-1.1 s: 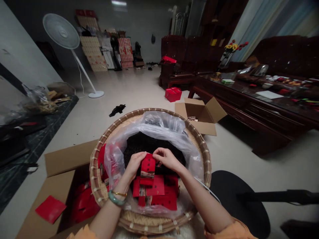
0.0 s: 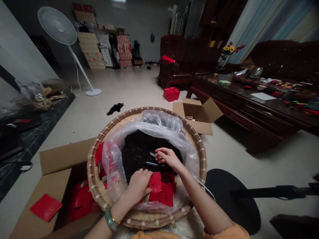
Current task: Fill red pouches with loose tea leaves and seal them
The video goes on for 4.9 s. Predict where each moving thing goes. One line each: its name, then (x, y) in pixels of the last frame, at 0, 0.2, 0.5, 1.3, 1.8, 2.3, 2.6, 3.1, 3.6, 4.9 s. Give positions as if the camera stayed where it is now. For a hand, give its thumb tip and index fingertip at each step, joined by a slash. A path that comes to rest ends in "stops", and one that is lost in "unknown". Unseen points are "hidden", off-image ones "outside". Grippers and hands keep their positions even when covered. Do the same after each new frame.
red tea pouch: (153, 183) (152, 183) (152, 183) (138, 166) (136, 166) (141, 163) (139, 154) (143, 158) (147, 155) (133, 151)
corded handheld heat sealer: (159, 163) (158, 164) (158, 165) (161, 179) stops
left hand: (151, 189)/(152, 179) (148, 190)/(149, 181) (149, 189)/(149, 176) (143, 156)/(142, 157) (138, 157)/(139, 161) (141, 156)/(144, 156) (138, 153)/(141, 150) (134, 148)/(141, 146) (145, 160)/(148, 145) (138, 153)/(131, 144)
right hand: (156, 152)/(156, 152) (155, 153)/(155, 153) (156, 153)/(155, 153) (145, 156)/(141, 149) (142, 154)/(139, 147) (145, 152)/(146, 155) (147, 151)/(147, 151) (148, 157)/(140, 156) (149, 142)/(139, 151) (151, 149)/(147, 141)

